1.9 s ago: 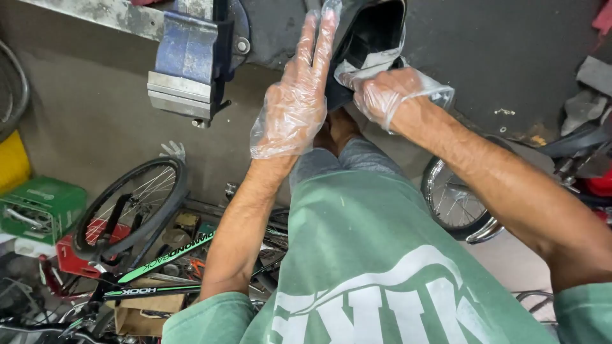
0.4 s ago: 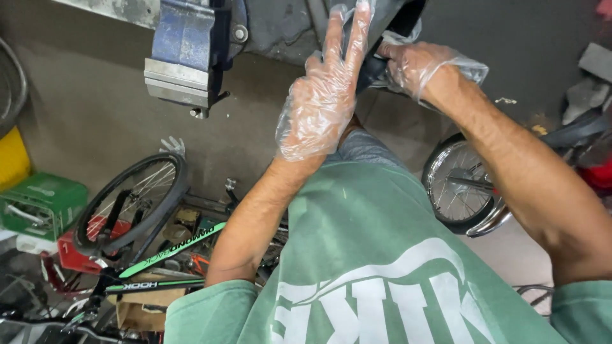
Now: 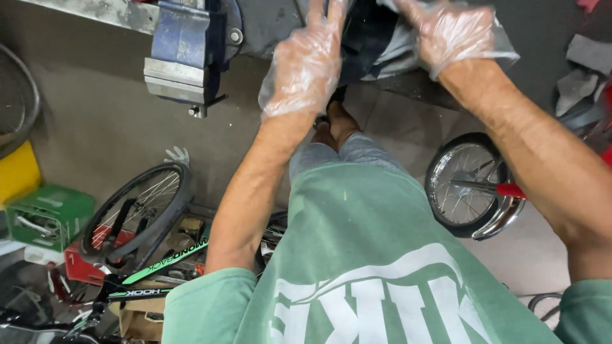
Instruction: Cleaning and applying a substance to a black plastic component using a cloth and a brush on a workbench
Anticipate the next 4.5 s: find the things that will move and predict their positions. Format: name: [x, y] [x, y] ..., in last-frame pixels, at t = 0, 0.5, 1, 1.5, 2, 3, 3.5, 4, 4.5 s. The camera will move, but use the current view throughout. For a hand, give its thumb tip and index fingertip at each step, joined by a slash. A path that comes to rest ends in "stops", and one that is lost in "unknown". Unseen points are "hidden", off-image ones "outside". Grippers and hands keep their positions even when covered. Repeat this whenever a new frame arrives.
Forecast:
black plastic cover: [363, 33] [345, 27] [347, 19] [371, 28] [375, 35] [354, 20] [352, 28] [356, 32] [361, 33]
light grey cloth: [402, 43] [384, 19] [435, 25] [460, 6] [452, 5] [449, 28] [396, 31] [401, 25] [408, 23]
left hand: [309, 38]/outside [301, 31]/outside [290, 57]/outside [328, 78]/[313, 19] [335, 80]/[327, 16] [329, 71]/[287, 7] [335, 75]/[309, 14] [339, 79]/[322, 20] [339, 79]/[324, 19]
right hand: [431, 25]/outside [386, 50]/[368, 43] [450, 29]/[454, 10] [473, 13]/[487, 10] [439, 20]/[462, 6] [477, 20]/[480, 28] [342, 28]/[347, 26] [338, 19]/[344, 22] [351, 12]/[356, 30]

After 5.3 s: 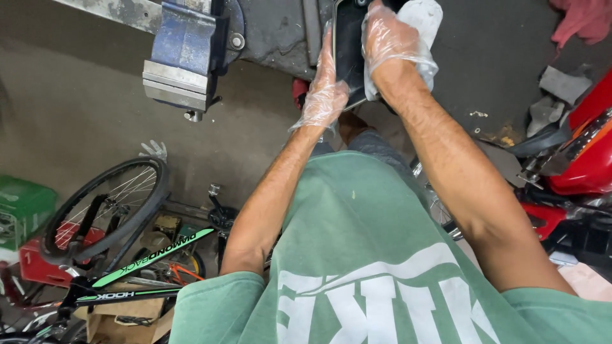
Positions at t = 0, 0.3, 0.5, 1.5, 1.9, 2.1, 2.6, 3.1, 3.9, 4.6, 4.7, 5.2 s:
black plastic cover: [359, 50] [368, 41] [359, 51] [360, 46] [361, 41] [364, 38] [378, 46] [398, 53] [367, 50] [412, 28] [412, 30] [381, 32]
light grey cloth: [413, 38] [412, 43] [409, 41] [410, 40] [382, 45] [424, 37] [519, 38] [520, 53] [426, 21] [399, 52] [395, 51] [387, 49]
left hand: [339, 86]/[329, 28] [338, 87]/[328, 31] [335, 88]/[325, 31] [337, 87]/[327, 27] [335, 84]/[324, 28] [332, 86]/[320, 23] [325, 101]/[314, 49] [325, 110]/[322, 43] [317, 63]/[319, 15] [378, 41]/outside [380, 43]/[383, 5] [345, 38]/[353, 2]
right hand: [375, 30]/[375, 23] [355, 42]/[350, 48] [358, 20]/[351, 27] [351, 14]/[353, 21] outside outside [598, 4]/[611, 5] [570, 29]/outside [410, 14]/[421, 2] [379, 69]/[378, 74] [373, 66]/[368, 54] [364, 73]/[365, 73]

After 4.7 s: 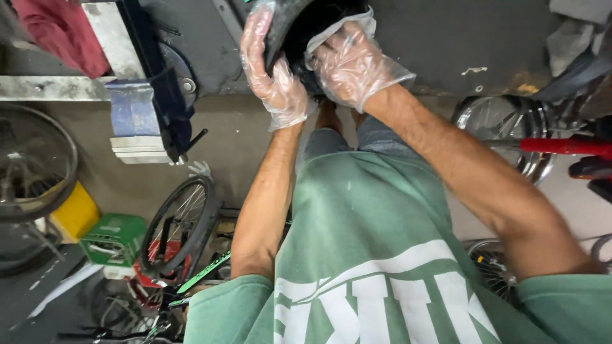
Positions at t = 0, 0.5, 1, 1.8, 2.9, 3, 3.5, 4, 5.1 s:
black plastic cover: [308, 33] [291, 39] [300, 32] [291, 35] [278, 52] [279, 53] [304, 56] [319, 56] [322, 65]
light grey cloth: [342, 33] [335, 33] [343, 36] [339, 44] [365, 40] stops
left hand: [277, 61]/[267, 20] [258, 58]/[243, 26] [261, 53]/[253, 21] [254, 49]/[240, 15] [232, 61]/[195, 25] [232, 65]/[195, 28] [251, 78]/[222, 29] [211, 93]/[233, 44] [246, 115]/[239, 72]
right hand: [318, 61]/[309, 50] [314, 70]/[315, 70] [308, 70]/[312, 80] [324, 82]/[331, 98] [391, 51]/[386, 32] [384, 61]/[392, 24] [374, 78]/[378, 8] [382, 59]/[410, 10] [387, 73]/[381, 14]

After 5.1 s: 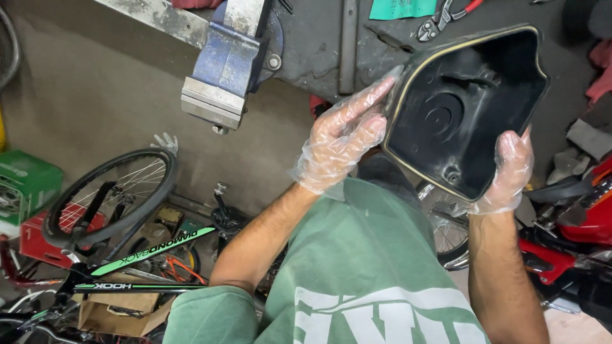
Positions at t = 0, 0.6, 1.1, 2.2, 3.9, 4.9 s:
black plastic cover: [461, 110] [467, 111] [466, 114] [365, 101] [462, 80] [423, 81]
left hand: [384, 123]/[388, 83] [397, 141]/[398, 98] [402, 146]/[403, 104] [336, 125]/[311, 67] [427, 103]/[436, 59] [391, 112]/[394, 61]
right hand: [504, 139]/[505, 92] [500, 135]/[483, 85] [492, 139]/[476, 103] [487, 97]/[484, 95] outside [596, 68]/[531, 83]

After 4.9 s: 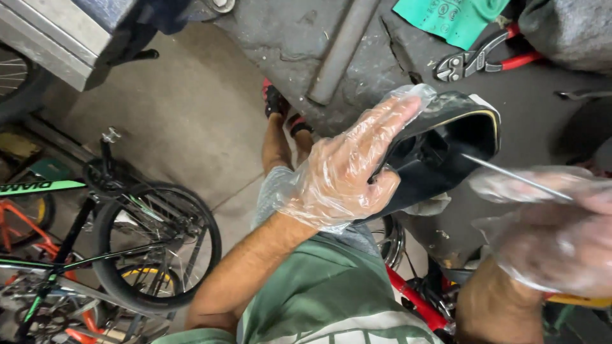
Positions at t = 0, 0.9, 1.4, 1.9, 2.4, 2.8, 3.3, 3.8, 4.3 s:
black plastic cover: [435, 153] [441, 153] [440, 150] [443, 149] [438, 153] [432, 156] [410, 164] [389, 160] [415, 170]
thin metal rod: [540, 187] [534, 187] [515, 216] [502, 208] [523, 217] [513, 224] [554, 188] [468, 182] [478, 222]
left hand: [372, 167]/[412, 108] [374, 168]/[419, 117] [369, 172]/[415, 117] [370, 173]/[415, 119] [368, 173]/[411, 117] [367, 170]/[403, 114] [358, 167]/[356, 111] [347, 169]/[334, 113] [343, 174]/[374, 104]
right hand: [588, 209]/[516, 190] [541, 186]/[527, 183] [526, 227]/[549, 226] [509, 221]/[504, 210] [526, 239]/[545, 225] [517, 247]/[514, 225] [562, 252]/[572, 204] [482, 187]/[470, 184] [497, 243]/[490, 228]

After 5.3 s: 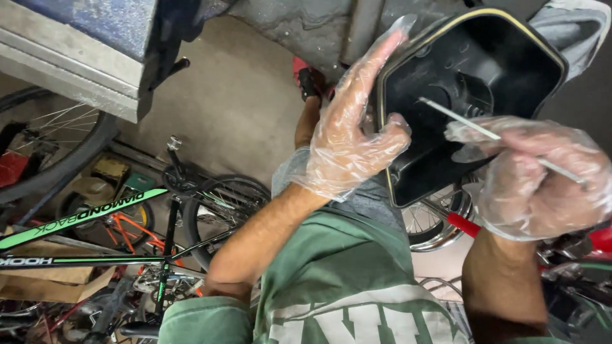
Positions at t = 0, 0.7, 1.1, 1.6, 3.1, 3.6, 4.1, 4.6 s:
black plastic cover: [464, 100] [456, 105] [458, 96] [458, 94] [454, 99] [454, 97] [454, 94] [454, 91]
thin metal rod: [502, 140] [537, 165] [577, 152] [555, 152] [457, 131] [436, 120] [458, 115] [442, 111]
left hand: [392, 119]/[396, 37] [392, 94]/[374, 38] [395, 85]/[383, 24] [397, 84]/[385, 21] [383, 66]/[375, 20] [386, 69]/[380, 18] stops
right hand: [521, 150]/[508, 133] [568, 175]/[549, 166] [610, 162]/[583, 161] [575, 157]/[561, 156] [470, 138]/[472, 138] [452, 134]/[483, 150] [483, 130]/[478, 125] [472, 122]/[466, 117]

